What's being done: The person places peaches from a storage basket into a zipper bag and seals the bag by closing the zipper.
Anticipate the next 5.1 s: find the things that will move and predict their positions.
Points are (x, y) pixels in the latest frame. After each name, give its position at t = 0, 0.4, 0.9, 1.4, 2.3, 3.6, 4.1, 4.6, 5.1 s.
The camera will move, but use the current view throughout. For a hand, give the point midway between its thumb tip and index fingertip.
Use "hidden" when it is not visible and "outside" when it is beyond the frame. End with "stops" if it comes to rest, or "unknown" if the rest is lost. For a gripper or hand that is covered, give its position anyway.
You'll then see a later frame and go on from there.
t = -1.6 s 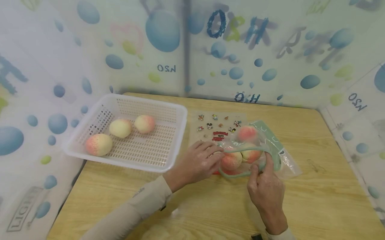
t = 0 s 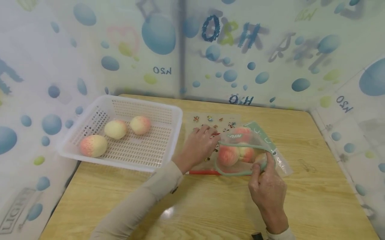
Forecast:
clear zipper bag with green print: (248, 151) (250, 151) (257, 148) (272, 147) (288, 144) (243, 156) (239, 152) (237, 155) (236, 154)
yellow and pink peach: (229, 155) (231, 153) (238, 151) (254, 153) (263, 150) (232, 155) (229, 158) stops
left hand: (215, 139) (217, 137) (224, 129) (240, 119) (252, 107) (207, 130) (207, 123) (192, 127) (161, 122)
right hand: (260, 158) (264, 157) (276, 151) (296, 146) (329, 139) (241, 160) (252, 158) (233, 163) (230, 162)

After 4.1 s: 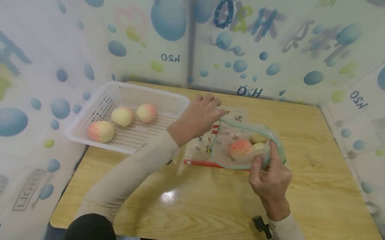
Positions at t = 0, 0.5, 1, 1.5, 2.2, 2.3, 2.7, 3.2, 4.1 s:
clear zipper bag with green print: (250, 145) (247, 148) (246, 147) (246, 146) (247, 147) (248, 147) (249, 148) (250, 148) (243, 150)
yellow and pink peach: (147, 113) (147, 113) (147, 113) (149, 113) (148, 114) (148, 114) (149, 115) (148, 117) (164, 123)
left hand: (216, 114) (200, 118) (168, 112) (151, 109) (146, 111) (146, 111) (145, 115) (146, 116) (162, 122)
right hand: (263, 152) (242, 156) (239, 155) (240, 153) (241, 155) (242, 155) (243, 156) (244, 157) (238, 158)

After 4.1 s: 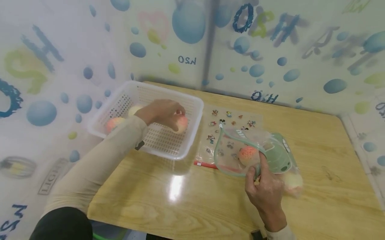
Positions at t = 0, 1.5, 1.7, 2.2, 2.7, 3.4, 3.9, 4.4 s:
clear zipper bag with green print: (259, 155) (266, 154) stops
yellow and pink peach: (179, 123) (183, 129) (183, 129) (181, 129) (186, 123) (194, 122) (200, 128) (212, 135)
left hand: (177, 122) (181, 130) (181, 129) (176, 130) (185, 123) (190, 124) (196, 130) (207, 138)
right hand: (253, 163) (259, 163) stops

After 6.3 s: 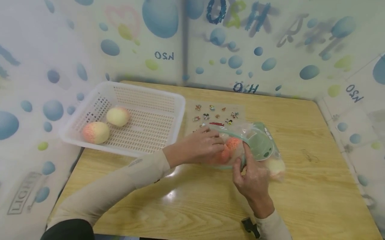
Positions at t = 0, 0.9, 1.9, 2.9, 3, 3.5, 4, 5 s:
clear zipper bag with green print: (248, 145) (244, 147) (282, 136) (262, 145) (258, 145) (262, 150) (260, 149) (263, 152)
yellow and pink peach: (236, 147) (236, 147) (256, 134) hidden hidden hidden hidden hidden
yellow and pink peach: (221, 152) (220, 153) (256, 116) (230, 141) (228, 142) hidden hidden hidden
left hand: (216, 149) (198, 126) (229, 88) (222, 122) (221, 123) (216, 128) (209, 129) (214, 129)
right hand: (238, 152) (242, 153) (346, 132) (293, 147) (270, 154) (216, 129) (213, 131) (218, 133)

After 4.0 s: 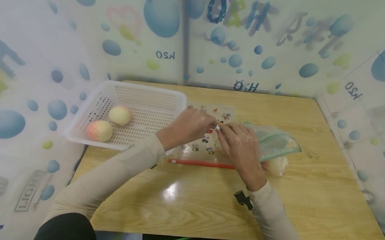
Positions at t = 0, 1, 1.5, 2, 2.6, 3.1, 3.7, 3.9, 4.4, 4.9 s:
clear zipper bag with green print: (261, 146) (264, 148) (265, 149) (266, 148) (262, 148) (255, 147) (254, 147) (253, 147) (253, 147) (250, 146)
left hand: (210, 127) (216, 127) (214, 126) (212, 125) (210, 126) (206, 126) (203, 128) (208, 131) stops
right hand: (215, 129) (220, 130) (220, 132) (222, 133) (224, 134) (225, 134) (228, 135) (226, 135) (231, 136) (237, 137)

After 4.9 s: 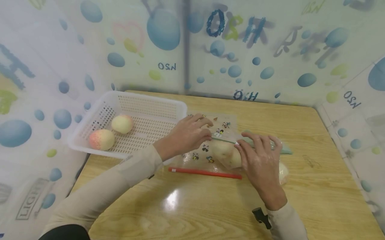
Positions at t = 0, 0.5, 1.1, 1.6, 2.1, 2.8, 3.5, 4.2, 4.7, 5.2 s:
right hand: (235, 145) (240, 145) (241, 146) (242, 147) (246, 147) (253, 148) (264, 149) (272, 149) (275, 150) (270, 161)

